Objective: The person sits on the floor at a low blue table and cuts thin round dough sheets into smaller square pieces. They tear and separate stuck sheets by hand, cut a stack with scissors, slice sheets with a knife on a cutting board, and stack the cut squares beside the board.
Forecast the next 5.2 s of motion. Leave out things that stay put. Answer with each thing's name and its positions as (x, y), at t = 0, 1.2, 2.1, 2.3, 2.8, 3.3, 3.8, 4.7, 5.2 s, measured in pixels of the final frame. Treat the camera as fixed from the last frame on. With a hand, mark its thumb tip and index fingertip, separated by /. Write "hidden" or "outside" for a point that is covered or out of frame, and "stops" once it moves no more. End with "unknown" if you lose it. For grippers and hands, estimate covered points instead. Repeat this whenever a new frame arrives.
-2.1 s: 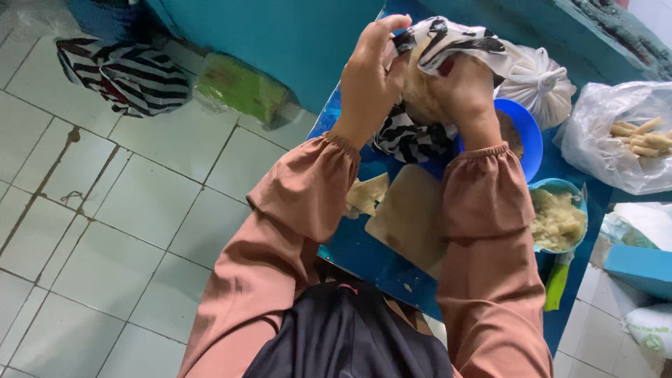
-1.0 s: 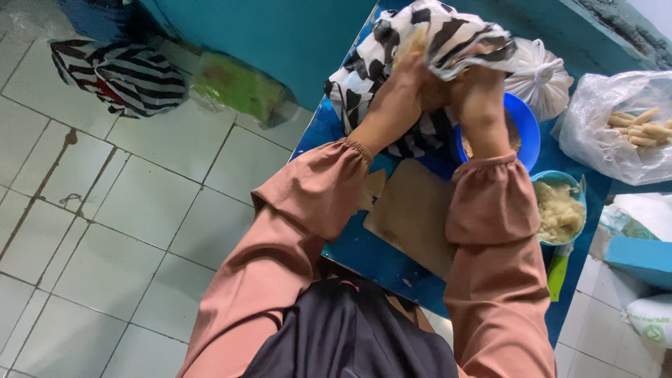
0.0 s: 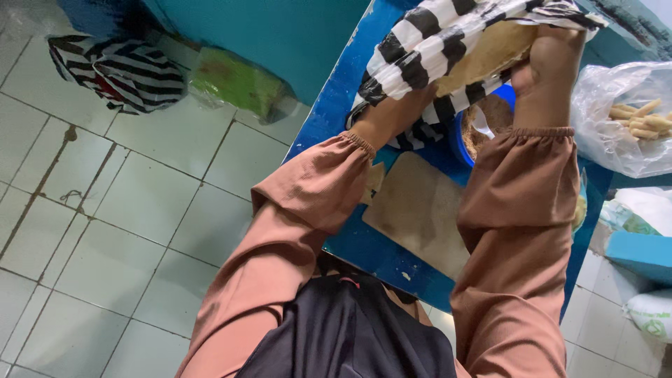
black-and-white striped plastic bag: (446, 58) (378, 130) stops
stack of round dough sheets: (485, 58) (429, 255) (420, 275) (427, 271) (444, 257) (448, 242) (437, 228) (427, 239) (427, 239)
green-handled knife: (565, 255) (565, 255) (565, 255) (565, 255) (565, 255) (565, 255) (565, 255) (440, 250) (437, 253)
small torn dough scrap: hidden hidden (458, 246) (477, 279) (476, 265) (476, 253) (475, 241) stops
left hand: (440, 80)/(440, 57) (387, 196)/(437, 212) (407, 250)/(425, 256) (402, 226)/(435, 248) (405, 211)/(442, 227) (426, 242)/(427, 206) (413, 207)/(421, 177) (473, 167)/(479, 156) unknown
right hand: outside (429, 269)/(473, 229) (448, 247)/(462, 240) (449, 264)/(459, 259) (425, 309)/(430, 293) (454, 243)/(457, 235) (555, 264)/(569, 252) (432, 280)/(450, 242) (431, 277)/(445, 239)

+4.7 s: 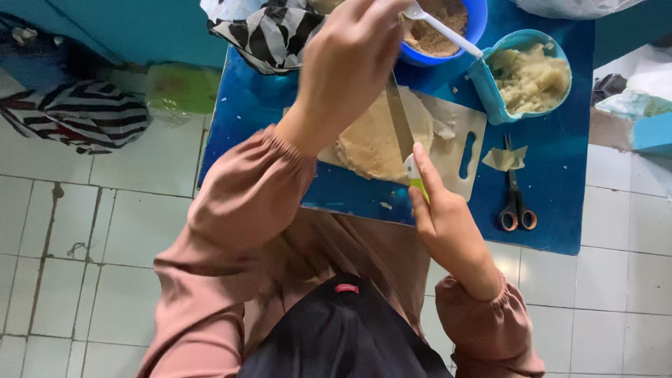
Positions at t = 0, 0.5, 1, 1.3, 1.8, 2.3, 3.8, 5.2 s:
green-handled knife: (410, 155) (409, 161) (403, 167) (396, 183) (387, 183) (390, 179) (558, 166) (558, 166)
black scissors with orange-lined handles: (513, 189) (513, 189) (513, 189) (513, 189) (513, 189) (513, 189) (513, 189) (411, 225)
right hand: (413, 193)/(420, 144) (412, 190)/(414, 143) (403, 198)/(410, 152) (395, 222)/(408, 172) (379, 236)/(394, 189) (381, 215)/(400, 169) (511, 226)/(523, 217) (409, 264)/(378, 253)

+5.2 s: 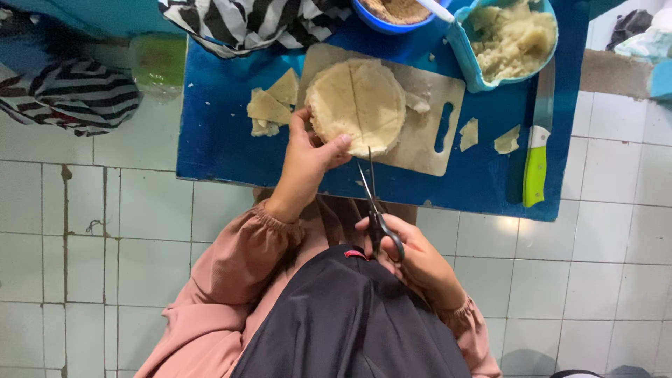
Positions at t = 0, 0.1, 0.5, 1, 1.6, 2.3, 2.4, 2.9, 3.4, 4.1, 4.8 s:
black scissors with orange-lined handles: (374, 205) (370, 202) (364, 178) (363, 177) (365, 164) (367, 152) (366, 154) (363, 153) (362, 152) (364, 143) (373, 134)
left hand: (345, 137)/(319, 109) (345, 139)/(320, 111) (349, 144)/(325, 115) (350, 144)/(328, 116) (351, 145)/(331, 116) (355, 143)/(335, 115) (354, 143)/(335, 115) (354, 80)/(339, 58) (358, 82)/(352, 65) (358, 85)/(355, 66) (356, 74)/(364, 77)
right hand: (382, 238)/(359, 225) (384, 234)/(358, 222) (368, 208)/(356, 199) (370, 210)/(359, 204) (377, 194)/(364, 192) (380, 180)/(370, 180) (379, 182)/(370, 180) (374, 178)/(362, 177) (370, 178)/(357, 175) (371, 173)/(362, 168) (380, 169)/(383, 154)

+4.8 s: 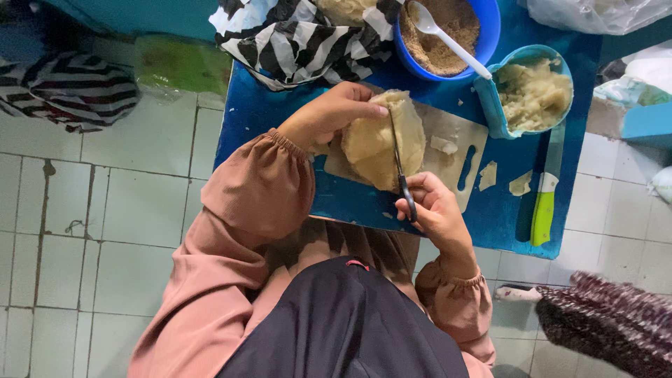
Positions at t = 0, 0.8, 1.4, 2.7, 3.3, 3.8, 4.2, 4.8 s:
stack of round dough sheets: (383, 139) (385, 142) (384, 142) (362, 135) (353, 150) (316, 144) (301, 151) (296, 152)
black scissors with orange-lined handles: (401, 173) (407, 163) (411, 158) (450, 118) (372, 190) (346, 181) (331, 172) (324, 164)
left hand: (386, 113)/(389, 114) (391, 122)/(387, 125) (393, 124)/(389, 126) (363, 148)/(367, 110) (356, 157)/(361, 128) (319, 138)/(323, 134) (308, 145)/(310, 141) (305, 146)/(309, 142)
right hand: (399, 201)/(401, 186) (408, 189)/(421, 172) (411, 184)/(430, 166) (406, 143)/(423, 124) (361, 232)/(362, 199) (334, 216)/(341, 196) (323, 211)/(332, 194) (314, 198)/(330, 189)

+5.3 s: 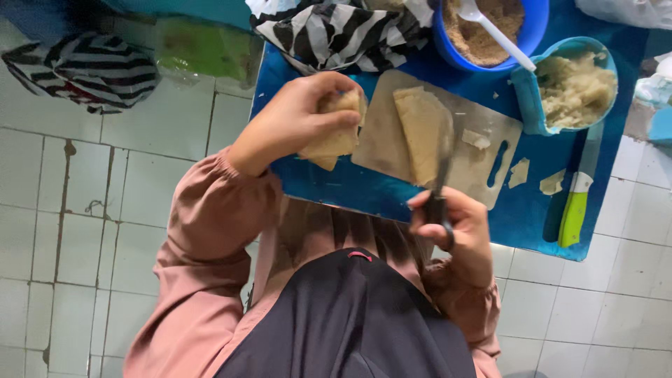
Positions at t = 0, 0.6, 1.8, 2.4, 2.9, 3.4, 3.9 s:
half-round stack of dough sheets: (423, 131) (416, 135) (378, 165) (368, 167) (361, 159) (355, 157) (391, 167)
black scissors with orange-lined handles: (439, 189) (501, 225) (379, 207) (379, 195) (374, 180) (395, 184) (538, 222)
left hand: (353, 118)/(348, 100) (403, 112)/(410, 71) (364, 173)/(367, 152) (370, 168)/(374, 159) (363, 161)/(367, 156) (357, 163)/(365, 144) (389, 171)/(393, 149)
right hand: (419, 231)/(416, 205) (478, 260)/(465, 233) (368, 235)/(369, 228) (365, 227)/(369, 220) (362, 209)/(367, 206) (382, 210)/(383, 201) (519, 231)/(507, 223)

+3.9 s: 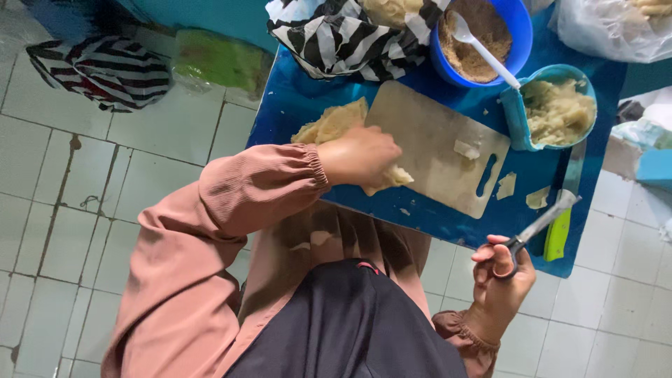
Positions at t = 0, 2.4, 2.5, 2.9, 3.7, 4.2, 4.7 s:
half-round stack of dough sheets: (386, 176) (352, 130) stops
stack of round dough sheets: hidden hidden hidden (452, 84) (414, 178) (432, 181) (432, 163)
green-handled knife: (568, 195) (568, 195) (568, 195) (568, 195) (568, 195) (568, 195) (562, 208)
black scissors with orange-lined handles: (523, 237) (523, 220) (516, 221) stops
right hand: (505, 245)/(494, 239) (509, 228)/(530, 225) (522, 214)/(537, 216) (428, 147)/(473, 91) (412, 223)/(409, 200) (456, 186)/(466, 164) (546, 222)/(568, 203)

